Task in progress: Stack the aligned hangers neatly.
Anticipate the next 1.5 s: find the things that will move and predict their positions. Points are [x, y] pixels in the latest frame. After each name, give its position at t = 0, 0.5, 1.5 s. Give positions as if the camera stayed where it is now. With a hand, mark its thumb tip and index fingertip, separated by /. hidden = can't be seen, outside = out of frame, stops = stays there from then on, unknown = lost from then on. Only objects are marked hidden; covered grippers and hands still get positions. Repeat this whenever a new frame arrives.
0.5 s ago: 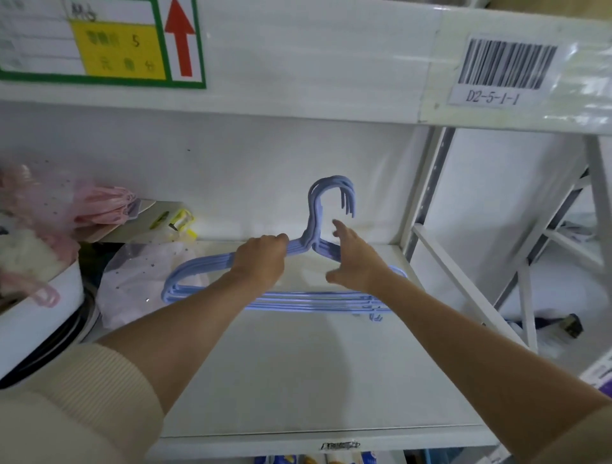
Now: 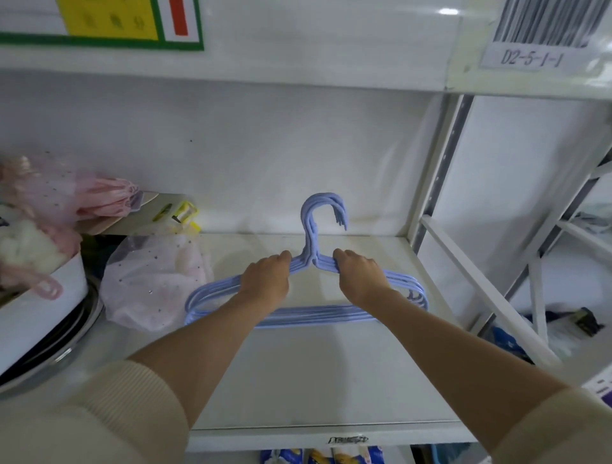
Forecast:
bunch of blue plastic hangers: [309, 273] [307, 275] [314, 304]
left hand: [279, 267]/[284, 259] [255, 276]/[265, 263] [273, 300]/[272, 296]
right hand: [350, 268]/[341, 265] [350, 270]/[338, 266] [348, 293]/[344, 289]

